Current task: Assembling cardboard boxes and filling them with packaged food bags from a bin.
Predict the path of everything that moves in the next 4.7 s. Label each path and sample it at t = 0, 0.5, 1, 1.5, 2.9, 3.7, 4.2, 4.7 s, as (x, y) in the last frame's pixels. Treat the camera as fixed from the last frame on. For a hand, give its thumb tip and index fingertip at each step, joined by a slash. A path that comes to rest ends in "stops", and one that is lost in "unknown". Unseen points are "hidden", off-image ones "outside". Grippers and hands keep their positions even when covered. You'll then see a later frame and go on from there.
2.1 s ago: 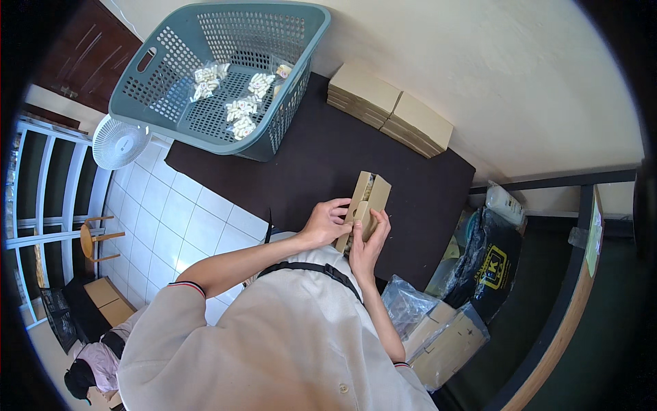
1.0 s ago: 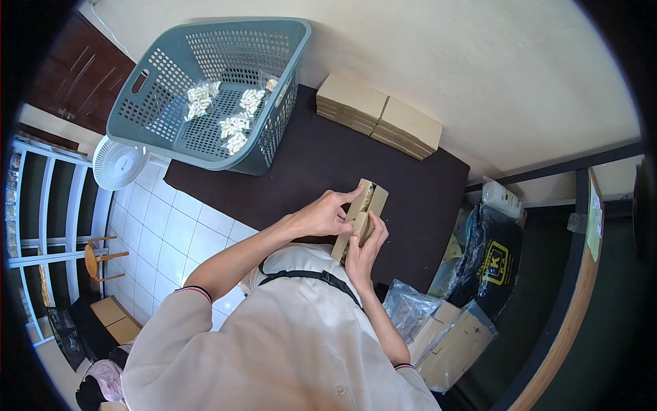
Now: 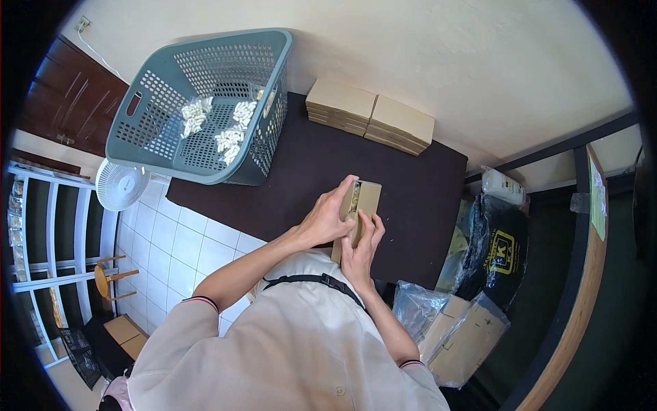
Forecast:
folded brown cardboard box: (357, 220) (355, 219) (358, 220) (339, 244) (339, 250) (327, 212) (340, 210) (349, 229)
left hand: (347, 217)/(354, 175) (338, 219)/(344, 173) (357, 212)/(352, 184) (346, 243)/(356, 222) (330, 240)/(323, 223) (338, 201)/(333, 188) (345, 217)/(349, 190) (342, 207)/(327, 187)
right hand: (347, 235)/(363, 212) (341, 234)/(346, 211) (355, 225)/(375, 206) (367, 247)/(378, 217) (354, 253)/(366, 233) (347, 226)/(354, 219) (371, 209)/(386, 191) (368, 218)/(382, 202)

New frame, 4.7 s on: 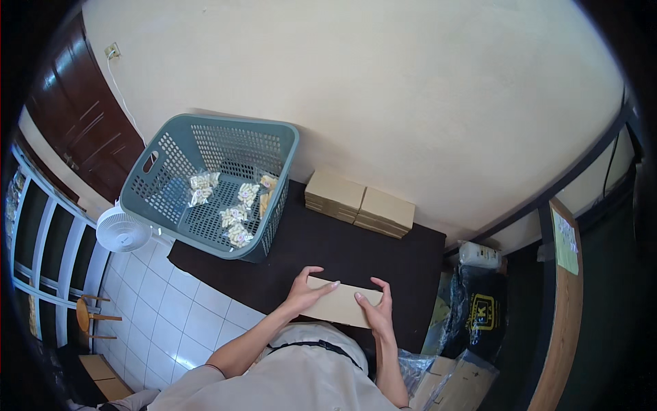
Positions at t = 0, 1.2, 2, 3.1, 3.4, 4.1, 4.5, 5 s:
folded brown cardboard box: (342, 303) (340, 188) stops
flat die-cut cardboard box blank: hidden hidden hidden hidden (441, 390) (438, 390) (403, 349) (341, 277)
left hand: (336, 285)/(322, 268) (310, 191)/(307, 184) (304, 190)/(292, 185) (422, 360)/(426, 359) (445, 367)/(453, 365) (412, 367)/(422, 369) (386, 341)/(389, 340) (353, 355)/(364, 335)
right hand: (357, 294)/(370, 280) (349, 217)/(351, 199) (372, 293)/(377, 287) (455, 402)/(455, 401) (455, 398)/(455, 398) (451, 405)/(456, 405) (452, 401)/(448, 399) (367, 302)/(371, 293)

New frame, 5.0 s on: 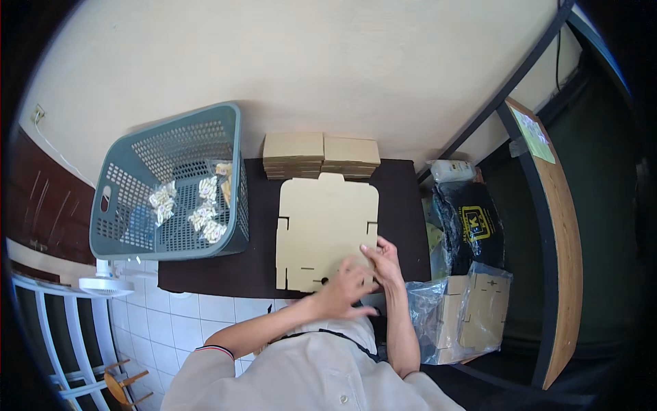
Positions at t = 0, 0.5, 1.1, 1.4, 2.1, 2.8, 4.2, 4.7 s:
flat die-cut cardboard box blank: (326, 232) (329, 234) (331, 236) (331, 237) (321, 238) (318, 237) (320, 236) (341, 240)
left hand: (370, 303)/(372, 279) (331, 269)/(320, 240) unknown
right hand: (362, 247)/(362, 237) (361, 252)/(364, 253) (363, 255)/(364, 255) (361, 240)/(363, 241) (342, 279)/(339, 274) (339, 268)/(341, 266) (287, 244)/(288, 242) (336, 262)/(338, 262)

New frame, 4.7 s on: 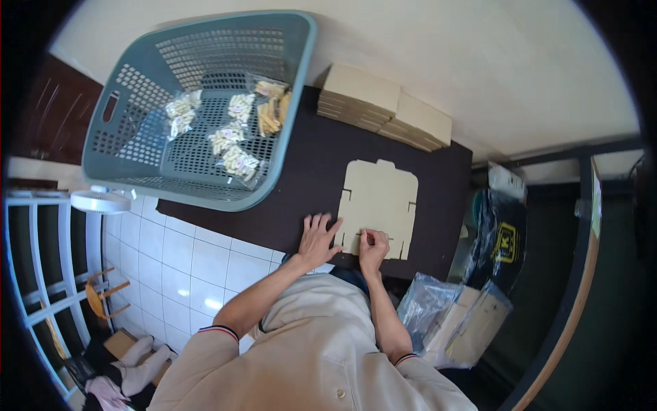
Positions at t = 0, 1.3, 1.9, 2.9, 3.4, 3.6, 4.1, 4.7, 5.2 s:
flat die-cut cardboard box blank: (378, 210) (379, 210) (376, 209) (340, 229) stops
left hand: (342, 252)/(339, 225) (337, 249)/(342, 209) (357, 179)/(347, 153) unknown
right hand: (364, 232)/(366, 231) (357, 202)/(358, 203) (385, 251)/(400, 253) (379, 263)/(382, 262) (377, 265)/(380, 264) (378, 259)/(380, 258) (379, 236)/(381, 236) (384, 204)/(385, 204) (382, 223)/(393, 214)

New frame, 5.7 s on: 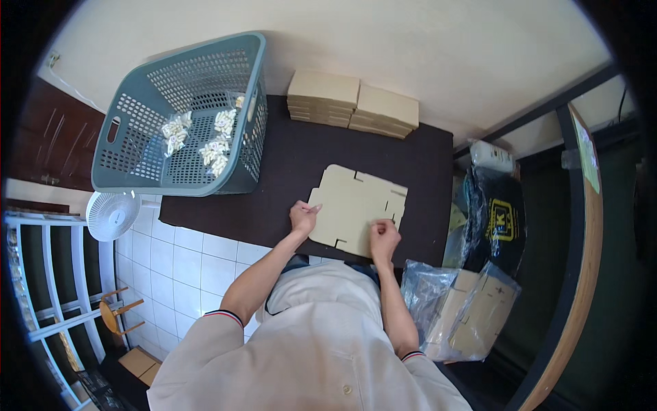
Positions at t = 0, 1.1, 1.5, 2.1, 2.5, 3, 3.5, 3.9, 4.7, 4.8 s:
left hand: (319, 205)/(310, 210) (326, 235)/(325, 208) stops
right hand: (374, 224)/(380, 221) (346, 245)/(349, 245) (347, 237)/(350, 239) (354, 185)/(355, 188) (362, 236)/(365, 238) (356, 243)/(358, 245) (356, 243)/(358, 244) (359, 214)/(360, 216) (391, 189)/(394, 188) (393, 188)/(395, 187)

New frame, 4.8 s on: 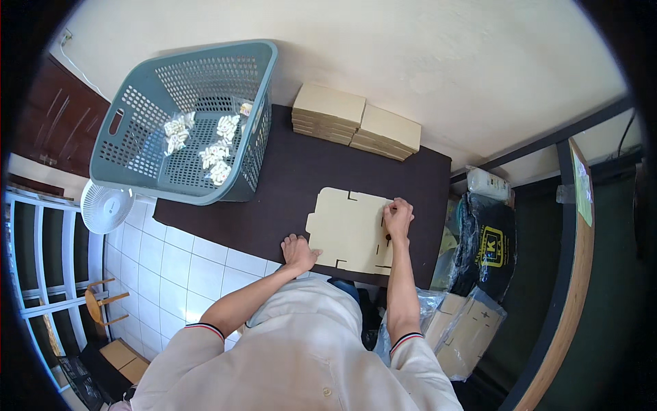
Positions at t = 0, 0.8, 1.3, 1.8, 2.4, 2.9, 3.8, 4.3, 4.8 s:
left hand: (318, 251)/(302, 245) (348, 193)/(339, 169) (357, 231)/(353, 198) (359, 234)/(358, 198) (359, 235)/(359, 199) (361, 236)/(361, 200) (312, 231)/(311, 204) unknown
right hand: (388, 208)/(390, 207) (395, 233)/(398, 236) (388, 237)/(390, 241) (377, 219)/(380, 218) (374, 220)/(375, 218) (373, 192)/(374, 192) (321, 222)/(324, 222) (318, 221)/(321, 222) (319, 200)/(321, 202)

